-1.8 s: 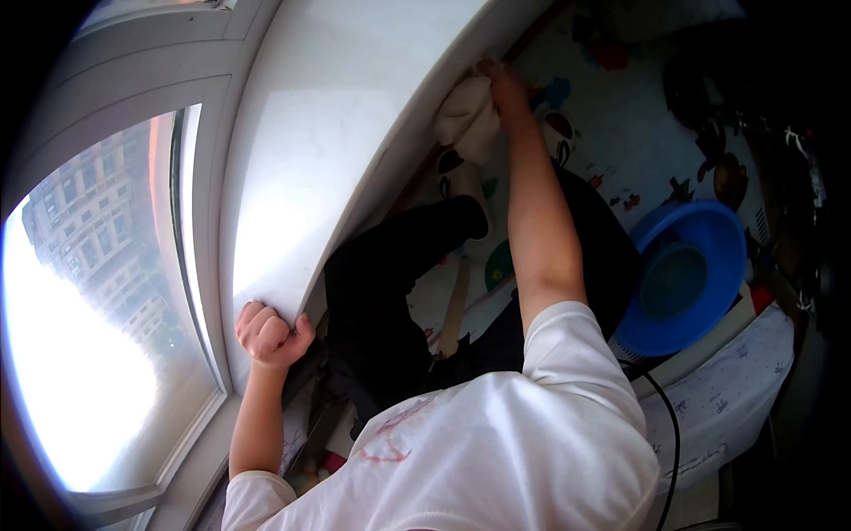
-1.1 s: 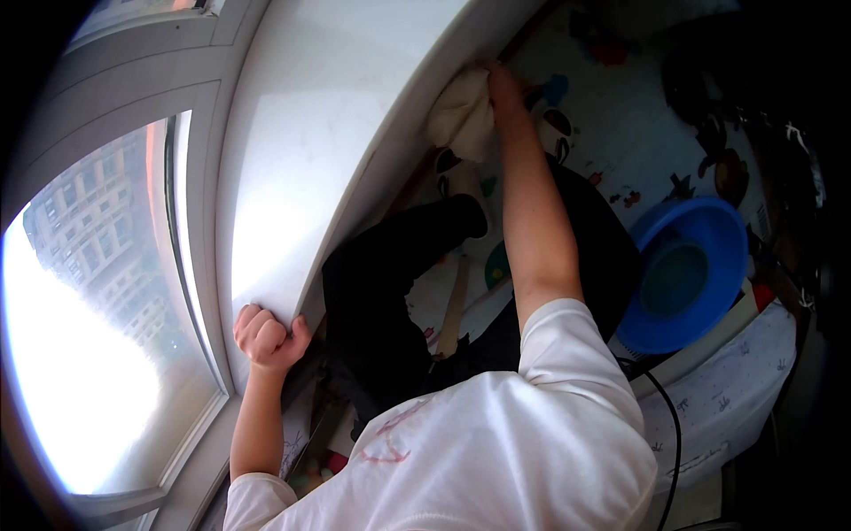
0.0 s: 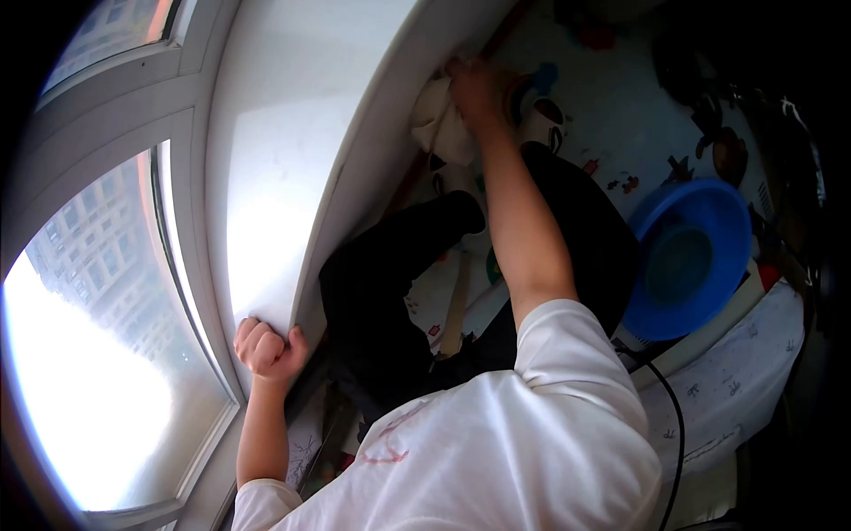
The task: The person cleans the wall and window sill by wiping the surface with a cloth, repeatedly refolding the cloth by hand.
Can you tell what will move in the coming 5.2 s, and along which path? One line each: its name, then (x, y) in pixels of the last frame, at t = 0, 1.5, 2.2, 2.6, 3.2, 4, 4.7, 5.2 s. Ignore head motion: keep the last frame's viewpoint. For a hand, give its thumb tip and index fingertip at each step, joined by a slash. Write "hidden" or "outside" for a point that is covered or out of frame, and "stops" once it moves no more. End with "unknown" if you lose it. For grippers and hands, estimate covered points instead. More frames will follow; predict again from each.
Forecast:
off-white cloth: (440, 118) (441, 108) (442, 111) (445, 108) (448, 105) (443, 111) (450, 99) (444, 110)

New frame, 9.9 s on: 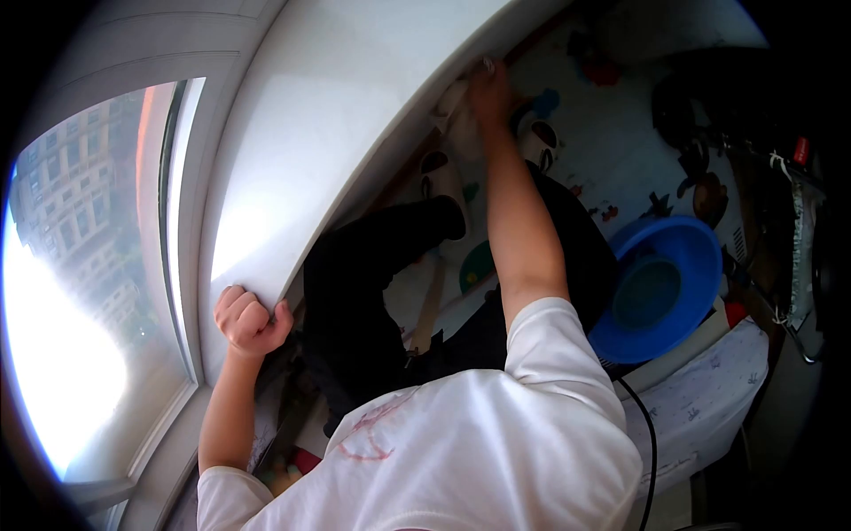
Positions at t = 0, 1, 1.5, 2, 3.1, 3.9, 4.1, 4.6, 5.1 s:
right hand: (478, 65)/(477, 65) (477, 70)/(476, 69) (468, 76)/(475, 70) (476, 67)/(481, 62) (458, 84)/(457, 81) (476, 71)/(474, 73) (482, 63)/(480, 62) (481, 67)/(479, 67) (480, 67)/(482, 60)

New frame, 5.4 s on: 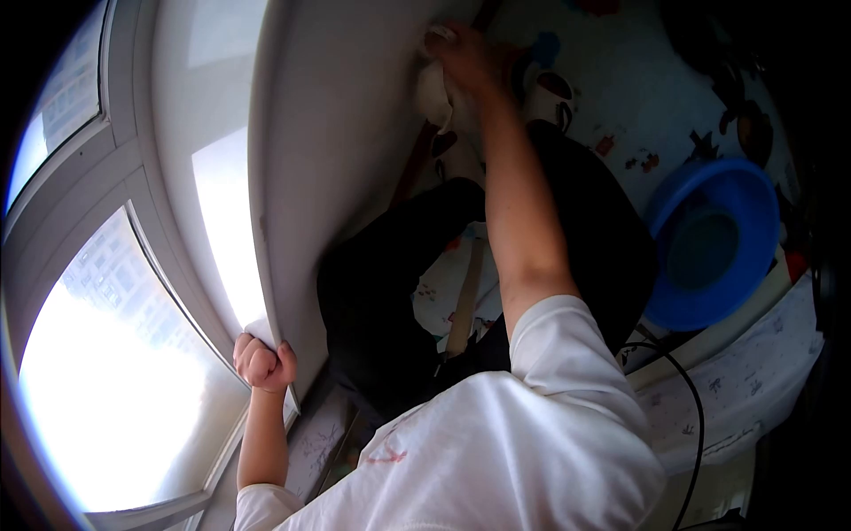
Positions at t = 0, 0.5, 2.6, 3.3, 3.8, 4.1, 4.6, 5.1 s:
off-white cloth: (435, 94) (445, 83) (441, 82) (409, 136) (413, 127) (408, 132) (410, 133) (422, 125)
right hand: (429, 36)/(433, 27) (431, 36)/(437, 24) (429, 36)/(436, 25) (392, 83)/(393, 72) (396, 79)/(400, 66) (395, 80)/(400, 67) (395, 78)/(397, 67) (403, 83)/(410, 70)

